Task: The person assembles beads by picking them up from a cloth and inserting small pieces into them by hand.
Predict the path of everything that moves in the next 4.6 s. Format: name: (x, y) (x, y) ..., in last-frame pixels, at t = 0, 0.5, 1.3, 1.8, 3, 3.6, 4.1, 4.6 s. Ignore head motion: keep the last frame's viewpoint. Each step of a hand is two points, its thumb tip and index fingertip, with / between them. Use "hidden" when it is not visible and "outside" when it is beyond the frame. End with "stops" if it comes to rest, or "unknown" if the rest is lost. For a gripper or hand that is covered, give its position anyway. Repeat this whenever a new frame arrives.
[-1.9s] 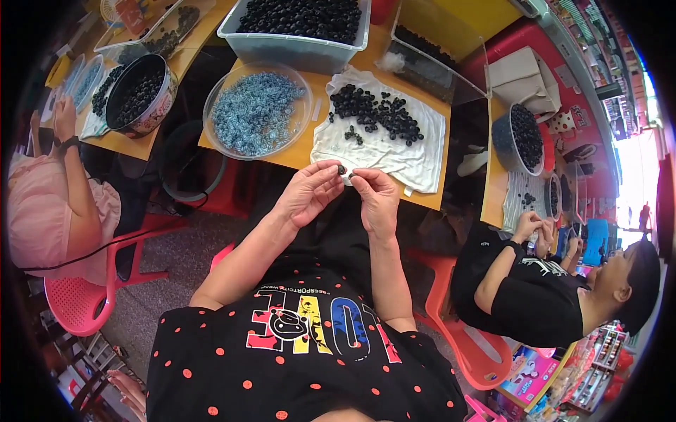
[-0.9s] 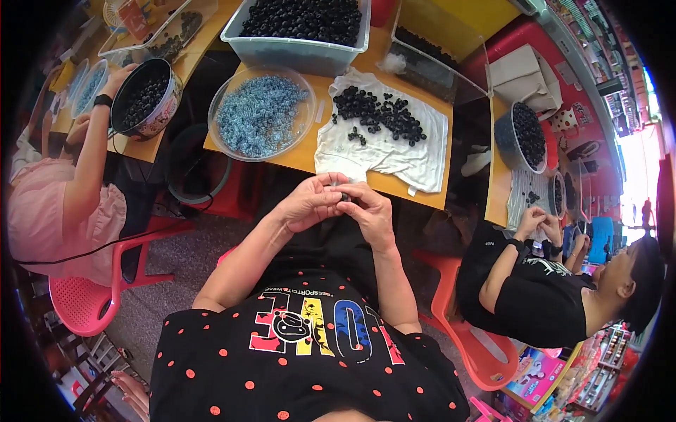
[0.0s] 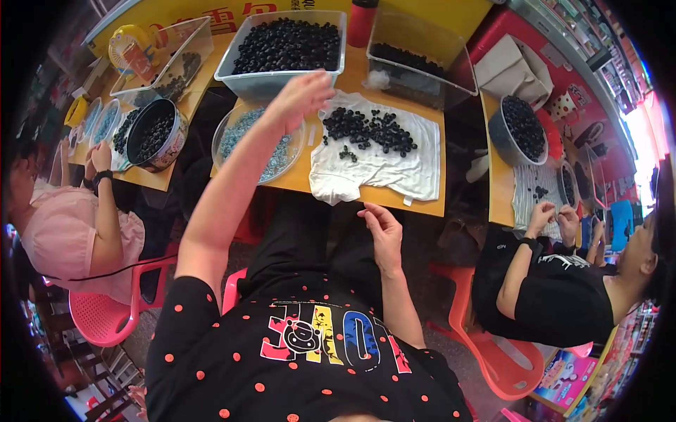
black bead: hidden hidden (360, 191) (328, 204) (285, 202) (321, 191) (347, 195) hidden
small translucent blue piece: hidden hidden hidden hidden (277, 141) (324, 179) (349, 190) (348, 188)
left hand: (328, 75)/(325, 74) (330, 223)/(338, 225) (345, 192)/(351, 192) (317, 202)/(324, 196) (278, 205)/(284, 198) (318, 192)/(321, 182) (341, 198)/(342, 190) (343, 196)/(344, 189)
right hand: (367, 214)/(365, 204) (391, 159)/(395, 153) (358, 198)/(363, 186) (344, 191)/(345, 182) (282, 146)/(282, 142) (333, 181)/(330, 174) (353, 195)/(349, 189) (354, 194)/(352, 188)

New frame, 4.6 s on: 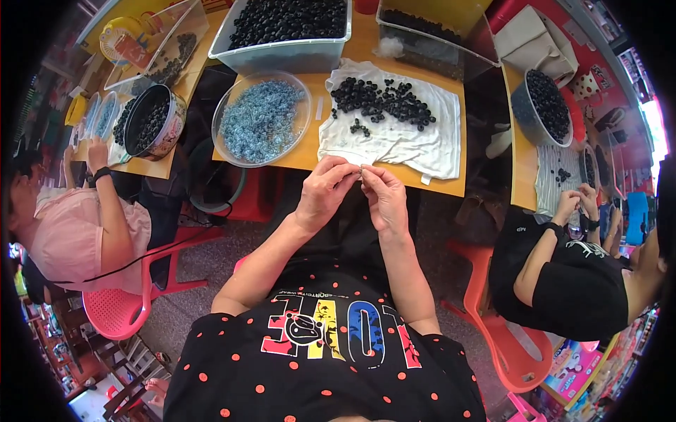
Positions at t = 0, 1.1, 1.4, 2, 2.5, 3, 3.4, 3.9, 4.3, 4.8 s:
left hand: (354, 177)/(355, 169) (320, 165)/(329, 158) (313, 170)/(320, 163) (318, 162)/(325, 154) (315, 166)/(321, 158) (309, 168)/(316, 160) (316, 166)/(320, 160) (312, 167)/(317, 160) (315, 163)/(322, 156) (310, 162)/(316, 155)
right hand: (366, 174)/(364, 167) (376, 132)/(378, 128) (350, 141)/(346, 136) (331, 157)/(333, 153) (323, 180)/(324, 164) (365, 138)/(371, 132) (369, 136)/(369, 132) (362, 135)/(366, 132) (357, 146)/(359, 142) (339, 149)/(340, 141)

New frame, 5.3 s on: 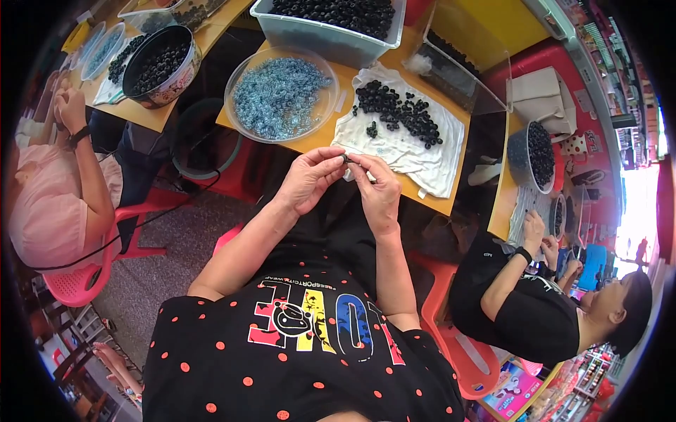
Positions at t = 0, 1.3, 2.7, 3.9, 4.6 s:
black bead: (346, 159) (350, 181) (356, 176) (354, 193) hidden
left hand: (337, 159)/(341, 151) (344, 177)/(343, 169) (346, 174)/(351, 169) (346, 188)/(355, 180) (364, 113)/(367, 107)
right hand: (353, 165)/(354, 154) (348, 188)/(348, 173) (359, 185)/(364, 178) (353, 200)/(361, 178) (378, 198)/(374, 190)

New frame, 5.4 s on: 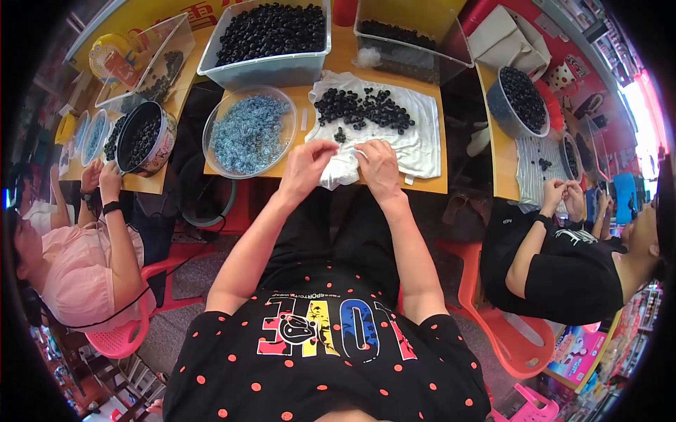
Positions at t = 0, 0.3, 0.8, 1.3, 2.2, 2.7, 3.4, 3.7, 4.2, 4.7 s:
left hand: (332, 152)/(335, 149) (327, 170)/(330, 167) (339, 169)/(344, 162) (336, 163)/(340, 161) (335, 168)/(335, 163) (335, 163)/(338, 158) (339, 167)/(343, 162) (338, 168)/(341, 164) (332, 166)/(337, 165) (332, 166)/(338, 173)
right hand: (359, 155)/(359, 147) (354, 154)/(355, 148) (350, 167)/(345, 164) (347, 167)/(350, 159) (345, 163)/(339, 168) (346, 162)/(343, 161) (346, 163)/(342, 163) (348, 165)/(342, 164) (343, 168)/(344, 161) (346, 173)/(345, 166)

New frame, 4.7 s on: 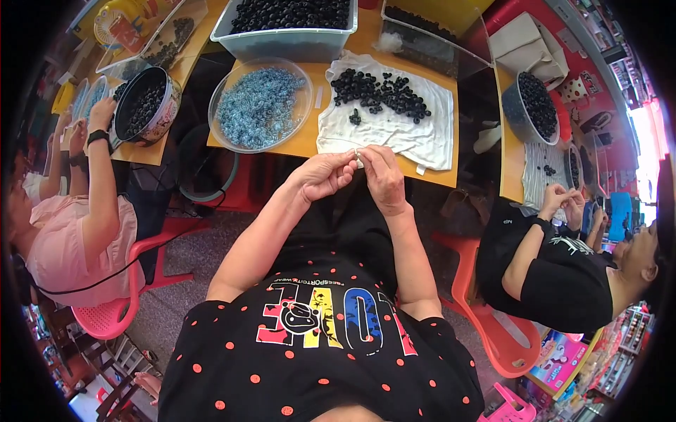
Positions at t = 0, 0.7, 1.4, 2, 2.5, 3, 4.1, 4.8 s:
left hand: (349, 148)/(353, 155) (350, 169)/(358, 159) (354, 162)/(346, 165) (343, 129)/(342, 136) (334, 120)/(338, 111) (328, 153)/(331, 139) (329, 171)/(331, 163) (329, 150)/(335, 146)
right hand: (363, 157)/(364, 149) (363, 161)/(356, 160) (356, 165)/(358, 157) (369, 138)/(372, 134) (380, 135)/(381, 131) (375, 113)/(377, 109) (356, 97)/(355, 89) (356, 103)/(360, 90)

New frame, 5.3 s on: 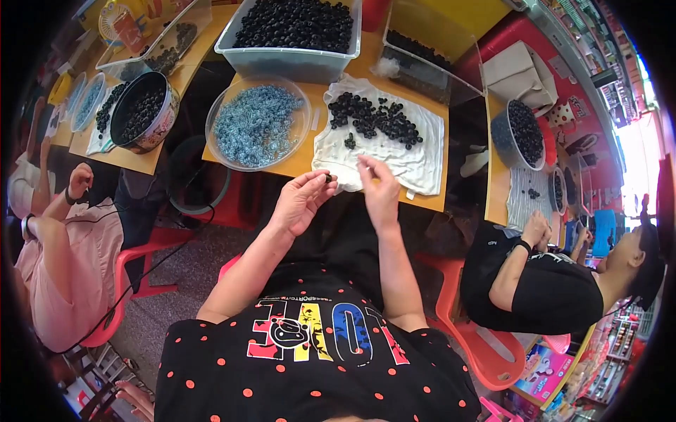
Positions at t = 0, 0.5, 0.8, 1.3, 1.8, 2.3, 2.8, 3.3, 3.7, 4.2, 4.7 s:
right hand: (362, 169)/(361, 159) (357, 146)/(356, 143) (360, 147)/(361, 141) (345, 179)/(340, 168) (371, 160)/(374, 153) (358, 163)/(363, 158) (358, 163)/(358, 154) (333, 184)/(336, 175) (332, 189)/(334, 179) (374, 166)/(375, 160) (372, 162)/(373, 157)

